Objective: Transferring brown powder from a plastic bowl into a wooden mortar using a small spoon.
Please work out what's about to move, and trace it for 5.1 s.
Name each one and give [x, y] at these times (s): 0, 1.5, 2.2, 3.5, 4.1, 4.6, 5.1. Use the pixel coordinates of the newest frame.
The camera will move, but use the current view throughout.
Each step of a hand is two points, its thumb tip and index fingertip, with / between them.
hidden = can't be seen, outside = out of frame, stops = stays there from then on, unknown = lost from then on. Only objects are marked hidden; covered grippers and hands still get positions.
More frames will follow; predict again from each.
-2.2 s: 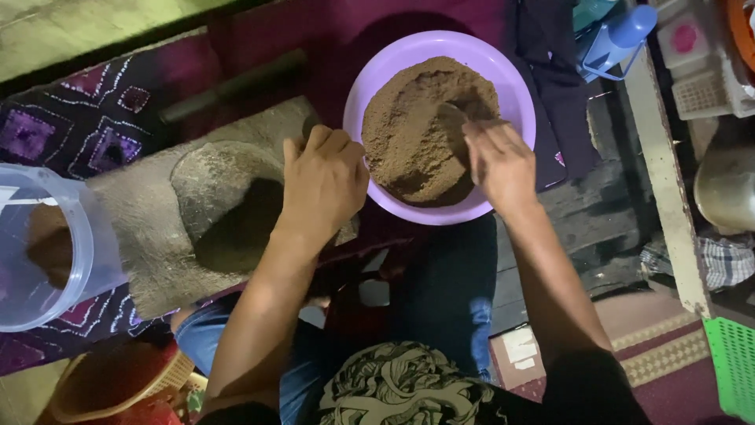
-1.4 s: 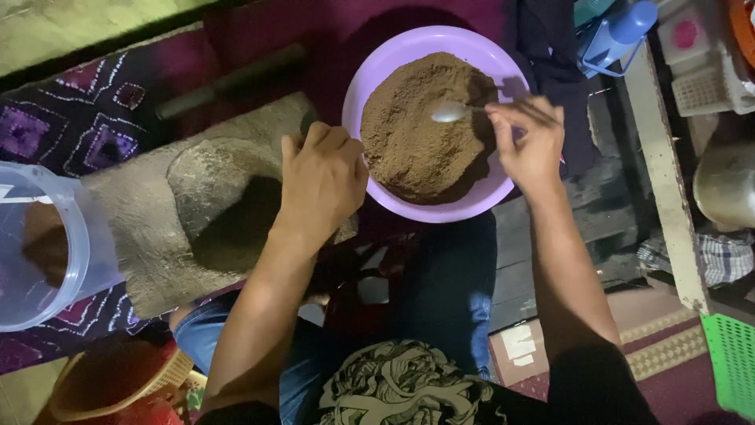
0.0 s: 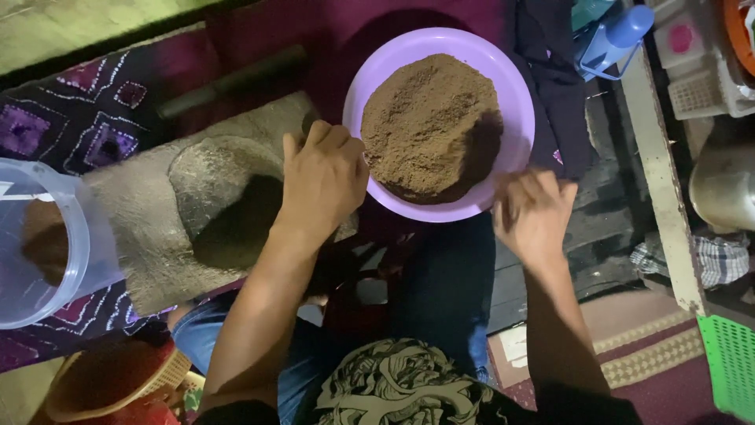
small metal spoon: [493, 189] [465, 63] [437, 118] [479, 105] [461, 116] [449, 131] [473, 146]
right hand: [499, 182]/[501, 186] [476, 84]/[467, 75] [452, 127]/[442, 121] [481, 122]/[474, 122] [470, 127]/[465, 128] [458, 135]/[451, 135] [486, 164]/[473, 160]

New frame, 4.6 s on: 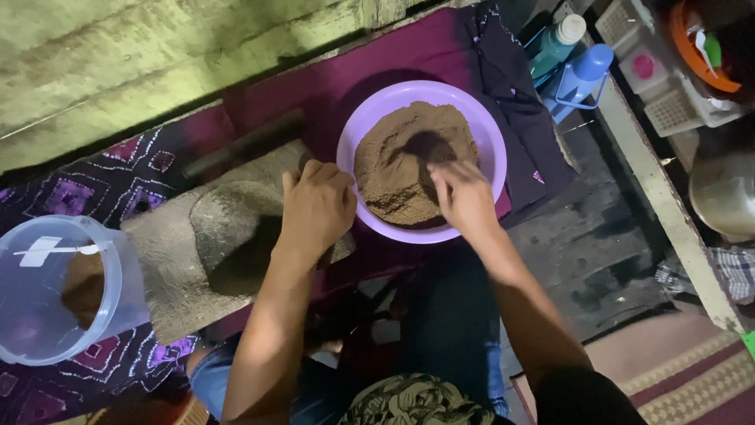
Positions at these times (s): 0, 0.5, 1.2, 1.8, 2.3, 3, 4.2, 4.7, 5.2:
small metal spoon: [429, 169] [450, 178] [471, 164] [417, 146] [394, 185] [389, 168] [414, 185] [436, 164] [445, 153]
right hand: [438, 171]/[432, 173] [464, 192]/[453, 190] [477, 180]/[473, 172] [428, 159]/[423, 154] [410, 179]/[403, 184] [414, 170]/[403, 166] [426, 194]/[417, 192] [446, 163]/[440, 165] [455, 157]/[448, 153]

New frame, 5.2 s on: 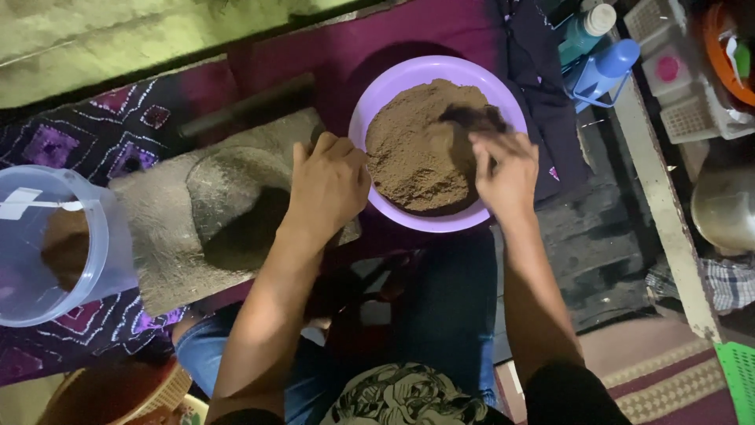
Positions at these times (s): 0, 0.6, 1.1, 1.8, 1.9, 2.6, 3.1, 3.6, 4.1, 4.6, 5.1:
small metal spoon: [467, 138] [438, 195] [419, 108] [437, 95] [437, 98] [474, 112] [456, 82] [466, 143] [500, 133] [470, 154] [477, 148]
right hand: [477, 143]/[471, 138] [455, 198]/[444, 195] [436, 112]/[428, 111] [452, 92]/[448, 90] [451, 94]/[448, 93] [487, 123]/[482, 118] [470, 98]/[463, 89] [477, 156]/[469, 151] [512, 143]/[506, 142] [485, 156]/[479, 153] [493, 157]/[487, 154]

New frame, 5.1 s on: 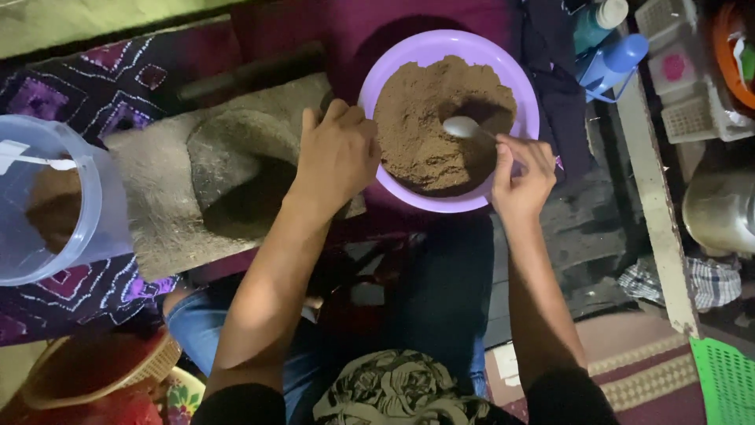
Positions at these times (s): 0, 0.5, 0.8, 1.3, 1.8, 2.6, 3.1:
small metal spoon: [486, 136] [480, 134] [497, 118] [457, 169] [490, 122] [314, 129] [294, 166]
left hand: [371, 143]/[368, 143] [370, 145]/[369, 144] [369, 144]/[368, 147] [368, 145]/[368, 147] [368, 144]/[368, 146] [197, 176]/[209, 171] [188, 204]/[196, 195]
right hand: [502, 146]/[496, 142] [507, 137]/[497, 134] [503, 127]/[499, 123] [477, 171]/[467, 170] [507, 128]/[498, 124] [340, 114]/[329, 116] [306, 147]/[306, 143]

